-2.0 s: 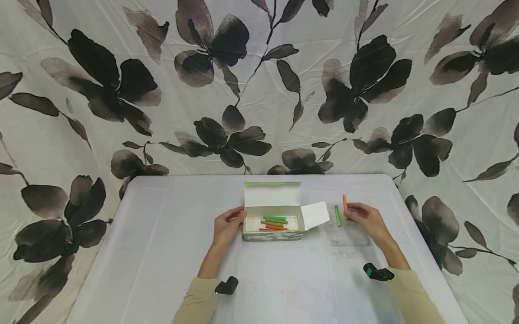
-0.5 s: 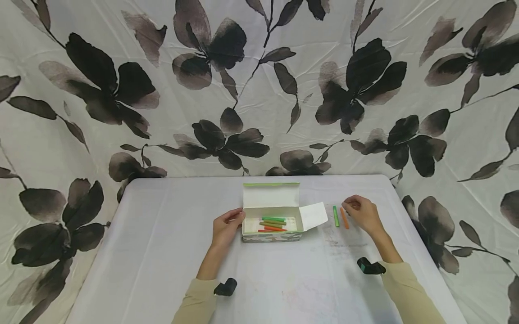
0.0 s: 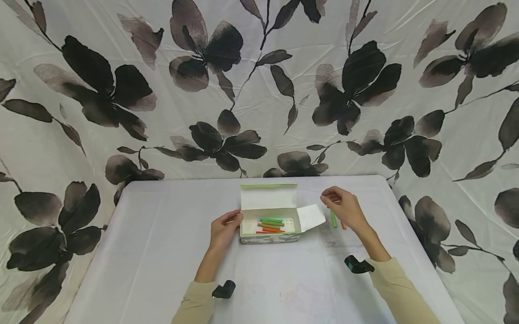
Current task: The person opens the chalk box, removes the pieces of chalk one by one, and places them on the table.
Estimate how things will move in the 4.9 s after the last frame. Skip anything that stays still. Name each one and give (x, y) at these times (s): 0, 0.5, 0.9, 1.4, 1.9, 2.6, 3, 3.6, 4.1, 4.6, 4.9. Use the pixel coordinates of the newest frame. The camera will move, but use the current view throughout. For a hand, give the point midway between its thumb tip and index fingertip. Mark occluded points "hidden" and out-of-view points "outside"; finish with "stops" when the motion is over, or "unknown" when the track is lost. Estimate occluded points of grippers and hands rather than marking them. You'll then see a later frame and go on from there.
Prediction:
olive green chalk stick: (270, 224) (270, 224) (270, 224) (270, 224) (270, 224) (268, 223) (270, 223) (278, 215) (297, 199) (319, 194) (332, 197)
right hand: (313, 196) (286, 201) (271, 214) (263, 225) (264, 225) (263, 227) (263, 226) (274, 216) (293, 202) (314, 198) (326, 200)

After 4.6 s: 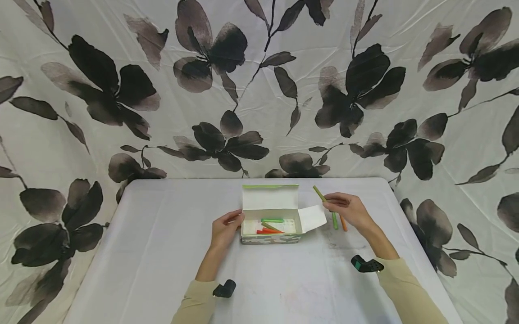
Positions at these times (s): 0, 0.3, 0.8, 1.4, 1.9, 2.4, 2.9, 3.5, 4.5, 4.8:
olive green chalk stick: (321, 195) (333, 199) (345, 208) (350, 219) stops
right hand: (316, 200) (328, 202) (339, 212) (343, 224) (344, 219) (339, 205) (318, 197) (289, 205) (265, 225) (265, 228)

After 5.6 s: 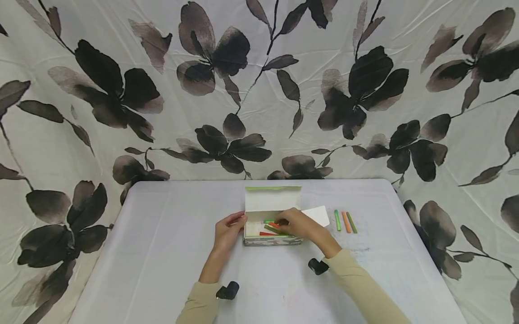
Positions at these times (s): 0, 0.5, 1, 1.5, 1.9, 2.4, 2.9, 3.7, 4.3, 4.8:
dark orange chalk stick: (279, 226) (289, 216) (307, 209) (328, 207) (345, 211) (359, 218) (359, 224) stops
right hand: (269, 226) (279, 215) (297, 205) (319, 204) (335, 208) (349, 214) (350, 221) (354, 213) (340, 201) (316, 198)

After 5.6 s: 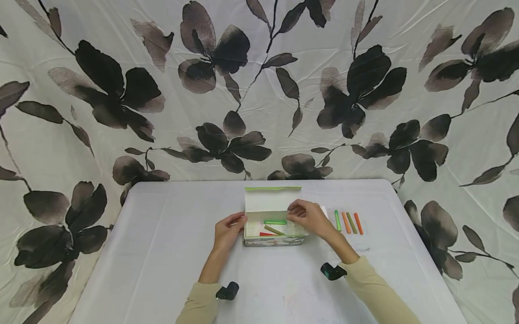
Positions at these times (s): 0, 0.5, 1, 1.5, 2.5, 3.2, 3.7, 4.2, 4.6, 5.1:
olive green chalk stick: (275, 231) (275, 231) (273, 230) (273, 231) (293, 211) (322, 201) (344, 202) (359, 213) (366, 222) (364, 225)
right hand: (280, 213) (269, 224) (267, 230) (268, 231) (286, 213) (314, 202) (335, 204) (349, 213) (356, 222) (356, 225)

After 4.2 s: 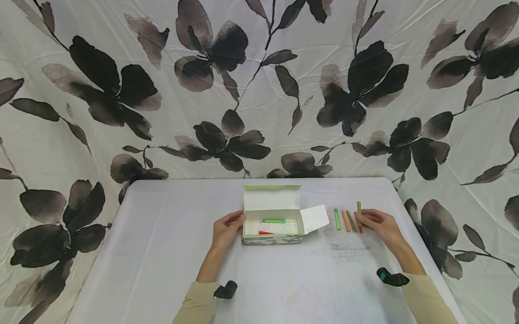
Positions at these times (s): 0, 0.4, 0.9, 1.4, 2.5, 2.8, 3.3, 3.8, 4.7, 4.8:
olive green chalk stick: (359, 212) (366, 221) stops
right hand: (350, 212) (356, 221) (357, 224) (354, 216) (317, 196) (300, 201) (278, 215) (266, 227) stops

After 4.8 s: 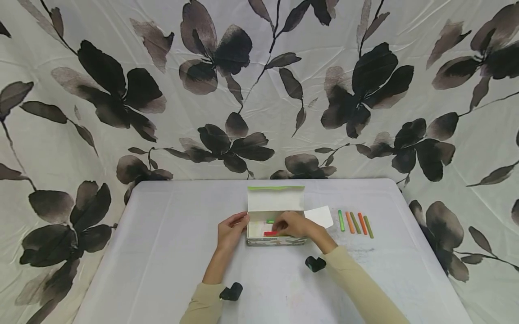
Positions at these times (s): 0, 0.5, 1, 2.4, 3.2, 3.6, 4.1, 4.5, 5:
red chalk stick: (275, 233) (281, 222) (297, 215) (347, 225) (346, 242) (345, 245) stops
right hand: (268, 231) (275, 222) (290, 215) (339, 223) (337, 241) (336, 244) (341, 225) (338, 211) (322, 202)

